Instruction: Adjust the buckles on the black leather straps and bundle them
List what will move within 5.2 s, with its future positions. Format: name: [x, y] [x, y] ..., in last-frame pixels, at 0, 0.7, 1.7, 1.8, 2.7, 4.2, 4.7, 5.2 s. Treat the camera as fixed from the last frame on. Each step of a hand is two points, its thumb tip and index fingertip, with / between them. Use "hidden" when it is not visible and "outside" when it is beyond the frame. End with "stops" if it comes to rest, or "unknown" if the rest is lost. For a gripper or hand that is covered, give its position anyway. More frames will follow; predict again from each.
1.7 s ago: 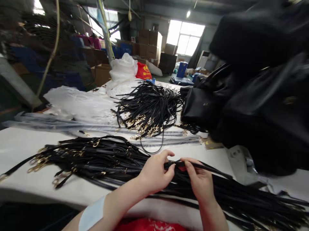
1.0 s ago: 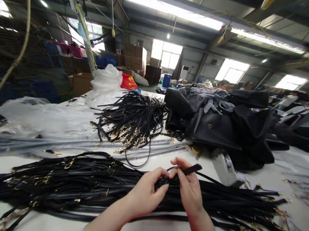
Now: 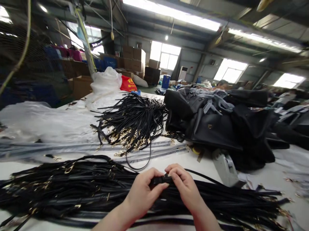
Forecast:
black leather strap with buckle: [165, 179] [163, 185] [161, 188] [160, 187] [163, 191] hidden hidden hidden
short black strap with gold clasp: hidden hidden hidden hidden hidden [139, 151] [150, 177] [145, 173]
left hand: [166, 183]/[164, 181] [163, 180]/[170, 182] [154, 203]/[156, 196] [150, 199]/[150, 197] [171, 202]/[166, 193] [135, 159]/[135, 161] [152, 164]/[150, 175] [121, 148]/[118, 159]
right hand: [172, 171]/[172, 181] [165, 187]/[164, 184] [170, 182]/[164, 190] [171, 182]/[170, 193] [164, 191]/[171, 205] [163, 188]/[163, 194] [155, 184]/[150, 195] [179, 188]/[175, 194]

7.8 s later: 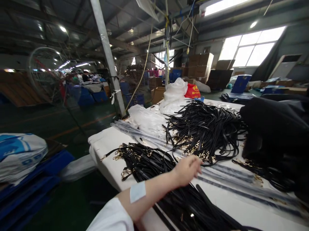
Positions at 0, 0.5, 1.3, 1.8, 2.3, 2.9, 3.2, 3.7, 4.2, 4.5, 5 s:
short black strap with gold buckle: hidden [165, 133] [206, 204] [216, 205] [207, 190] [206, 186] [213, 194] [234, 229] outside outside [240, 228]
long black leather strap: hidden hidden [240, 226] outside outside outside outside outside outside outside outside
left hand: [199, 158]/[202, 164] [177, 140]/[174, 136] [222, 208]/[225, 200] [235, 189]/[226, 204] [236, 213]/[223, 196] [231, 195]/[212, 194] [246, 213]/[219, 203] outside outside outside outside

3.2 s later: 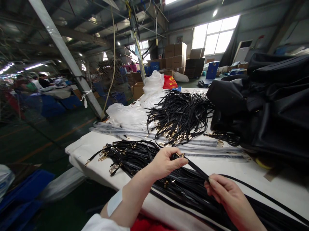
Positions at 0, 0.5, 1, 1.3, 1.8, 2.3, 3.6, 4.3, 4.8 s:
short black strap with gold buckle: [174, 157] [190, 176] [198, 177] [198, 177] [197, 175] [198, 175] [203, 183] [201, 181] [194, 181]
long black leather strap: [206, 178] [207, 177] [244, 182] [235, 180] [233, 180] [225, 184] [216, 186] [214, 186] [216, 183]
left hand: [190, 160]/[180, 163] [210, 181]/[209, 185] [205, 179]/[208, 188] [203, 180]/[209, 187] [206, 177]/[205, 185] [206, 176]/[201, 182] [219, 196]/[217, 185] [207, 174]/[217, 176] [204, 168]/[210, 195]
right hand: [207, 178]/[205, 190] [208, 176]/[203, 175] [263, 180]/[245, 175] [229, 176]/[227, 176] [227, 177]/[222, 173] [220, 184]/[214, 176] [215, 182]/[214, 196] [207, 185]/[207, 176] [214, 186]/[212, 183]

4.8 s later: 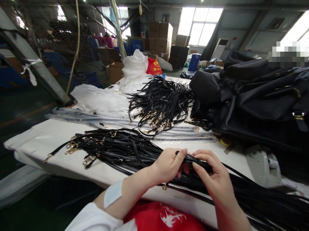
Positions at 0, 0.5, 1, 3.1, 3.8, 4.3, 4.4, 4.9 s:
short black strap with gold buckle: [178, 162] [174, 151] [179, 164] [183, 164] [192, 164] [191, 165] [194, 164] [191, 164]
long black leather strap: [196, 161] [195, 160] [189, 167] [193, 169] [202, 178] [201, 181] stops
left hand: [188, 150]/[190, 171] [186, 147]/[191, 157] [182, 171]/[183, 168] [185, 169]/[189, 163] [198, 171]/[198, 163] [203, 174]/[200, 168] [204, 172]/[200, 166] [200, 171]/[198, 165]
right hand: [194, 164]/[192, 161] [198, 166]/[196, 162] [188, 163]/[187, 174] [190, 165]/[193, 175] [197, 164]/[201, 177] [197, 164]/[199, 177] [199, 163]/[200, 176] [197, 165]/[198, 178]

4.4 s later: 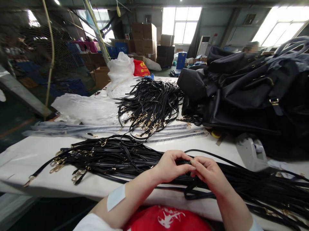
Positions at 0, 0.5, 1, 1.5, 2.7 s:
left hand: [195, 169]/[192, 163] [192, 168]/[190, 162] [188, 167]/[186, 163] [184, 164]/[185, 162] [161, 128]/[159, 130]
right hand: [190, 160]/[193, 173] [188, 163]/[192, 175] [188, 165]/[192, 176] [187, 166]/[186, 173] [188, 161]/[184, 161]

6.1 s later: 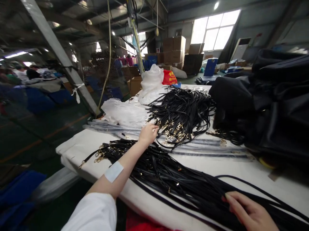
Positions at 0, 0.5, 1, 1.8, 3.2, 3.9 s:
short black strap with gold buckle: [156, 132] [172, 161] [183, 168] [191, 165] [213, 184] [212, 187]
long black leather strap: hidden [223, 197] [227, 192] [216, 182] [267, 205] [257, 203]
left hand: [157, 130]/[158, 129] [170, 165]/[168, 165] [191, 168]/[185, 164] [194, 159]/[198, 171] [222, 189]/[222, 199] [222, 192]/[216, 197]

